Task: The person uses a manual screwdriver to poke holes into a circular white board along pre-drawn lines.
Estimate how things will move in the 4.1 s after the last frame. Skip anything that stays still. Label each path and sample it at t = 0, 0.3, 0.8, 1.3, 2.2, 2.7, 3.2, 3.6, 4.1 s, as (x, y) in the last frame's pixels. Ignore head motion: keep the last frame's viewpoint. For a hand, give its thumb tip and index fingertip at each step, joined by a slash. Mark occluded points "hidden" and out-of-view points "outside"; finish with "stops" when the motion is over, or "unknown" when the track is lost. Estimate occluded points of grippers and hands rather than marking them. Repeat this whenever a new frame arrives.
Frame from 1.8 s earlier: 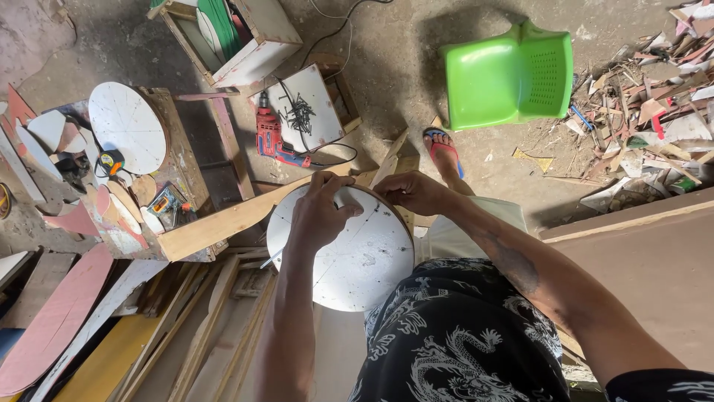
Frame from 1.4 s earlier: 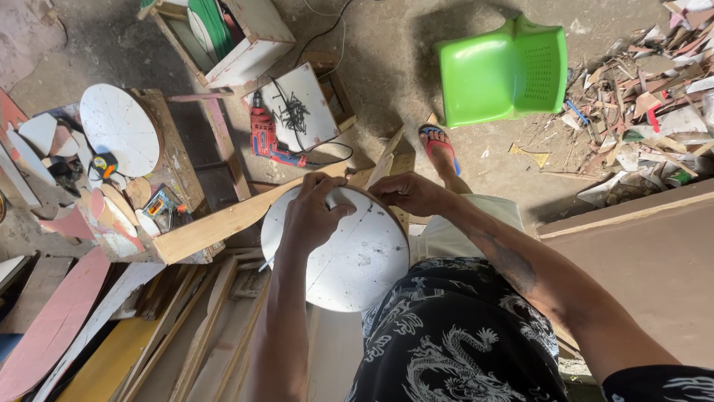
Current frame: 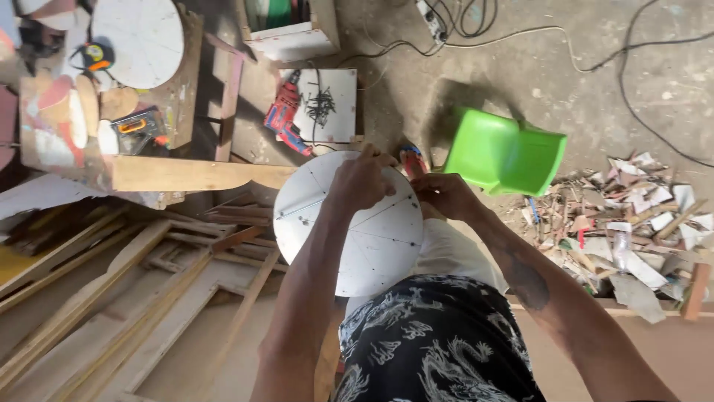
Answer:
green-handled screwdriver: (310, 202) (311, 206) (314, 203) (316, 204) (317, 196) (317, 195) (321, 193) (320, 191) (317, 188)
round white board with drawn lines: (348, 223) (349, 225) (359, 221) (363, 220) (363, 214) (363, 214) (364, 212) (362, 211) (358, 208)

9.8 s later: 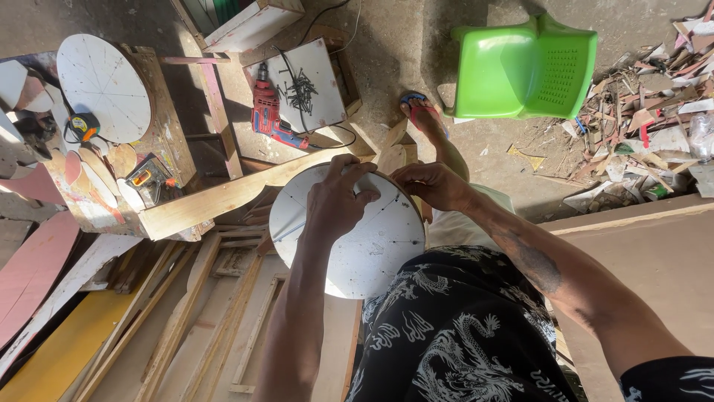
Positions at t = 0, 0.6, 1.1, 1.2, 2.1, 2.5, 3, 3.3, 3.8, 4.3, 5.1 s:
green-handled screwdriver: (296, 228) (296, 228) (296, 230) (296, 231) (294, 230) (272, 273) (329, 263) (335, 257) (337, 258) (342, 267) hidden
left hand: (375, 193)/(375, 169) (376, 194)/(376, 171) (374, 193)/(375, 171) (374, 193)/(376, 171) (375, 195)/(376, 171) (285, 262)/(286, 236) (310, 271)/(306, 285) (317, 263)/(312, 274) (322, 263)/(316, 274) (339, 268)/(322, 262) (395, 275)/(380, 241)
right hand: (398, 189)/(389, 187) (398, 192)/(391, 189) (398, 194)/(389, 189) (397, 192)/(389, 186) (379, 212)/(383, 179) (379, 210)/(381, 186) stops

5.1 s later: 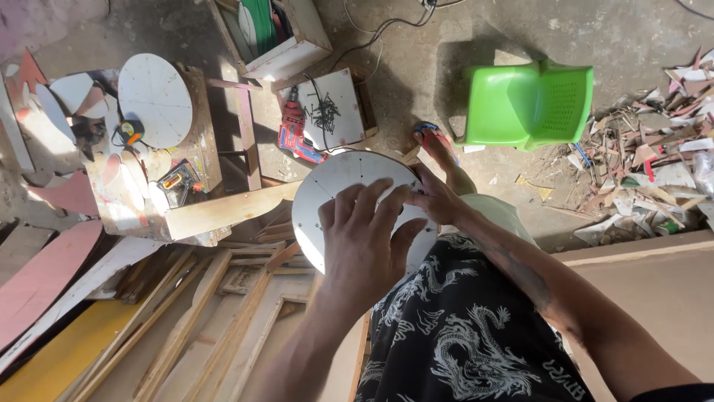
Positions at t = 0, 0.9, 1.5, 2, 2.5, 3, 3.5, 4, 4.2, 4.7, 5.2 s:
green-handled screwdriver: hidden (400, 188) (407, 196) (396, 192) (394, 177) (393, 182) (389, 166) (390, 172) (398, 188) (395, 183) (385, 192)
left hand: (419, 218)/(407, 186) (383, 223)/(402, 226) (385, 236)/(403, 235) (367, 224)/(394, 240) (403, 200)/(403, 233) (386, 233)/(404, 231) (392, 197)/(400, 194) (376, 205)/(393, 208) (400, 228)/(405, 255) (369, 207)/(392, 233) (367, 220)/(378, 241)
right hand: (397, 193)/(398, 178) (398, 191)/(403, 179) (399, 190)/(407, 182) (397, 193)/(404, 185) (396, 192)/(405, 186) (398, 197)/(404, 190) (401, 200)/(398, 189) (399, 198)/(402, 190) (398, 198)/(404, 192) (398, 196)/(403, 191) (420, 190)/(401, 182)

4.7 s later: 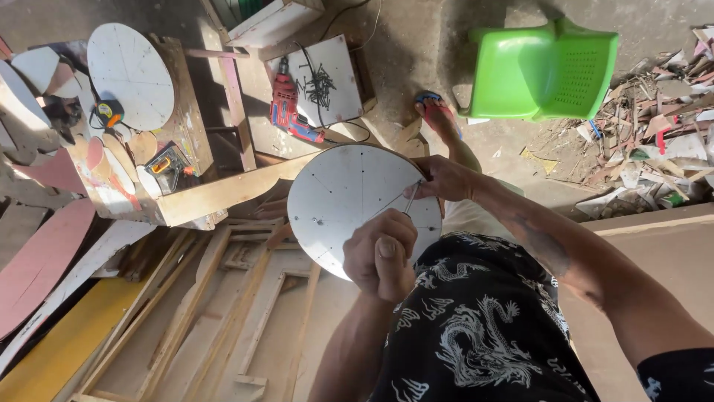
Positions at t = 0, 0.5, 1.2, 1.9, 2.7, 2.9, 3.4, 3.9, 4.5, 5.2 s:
green-handled screwdriver: (407, 209) (396, 220) (412, 221) (415, 224) (321, 187) (323, 183) (326, 187) (320, 194) (316, 206) (319, 199)
round white board with drawn lines: (364, 214) (361, 213) (367, 216) (366, 219) (369, 219) (370, 216) (371, 216) (369, 221) stops
left hand: (379, 239)/(404, 262) (378, 257)/(389, 274) (387, 261)/(399, 275) (394, 265)/(406, 276) (413, 165)/(411, 130) (404, 177)/(400, 154) (402, 176)/(397, 157) (397, 181)/(393, 163) (395, 189)/(390, 171) (396, 183)/(393, 164)
right hand: (403, 193)/(409, 187) (428, 189)/(406, 179) (428, 182)/(412, 173) (437, 186)/(414, 178) (426, 186)/(420, 185) (431, 183)/(421, 179) (427, 181)/(419, 184) (421, 183)/(415, 186) (418, 188)/(414, 191) (426, 186)/(426, 189)

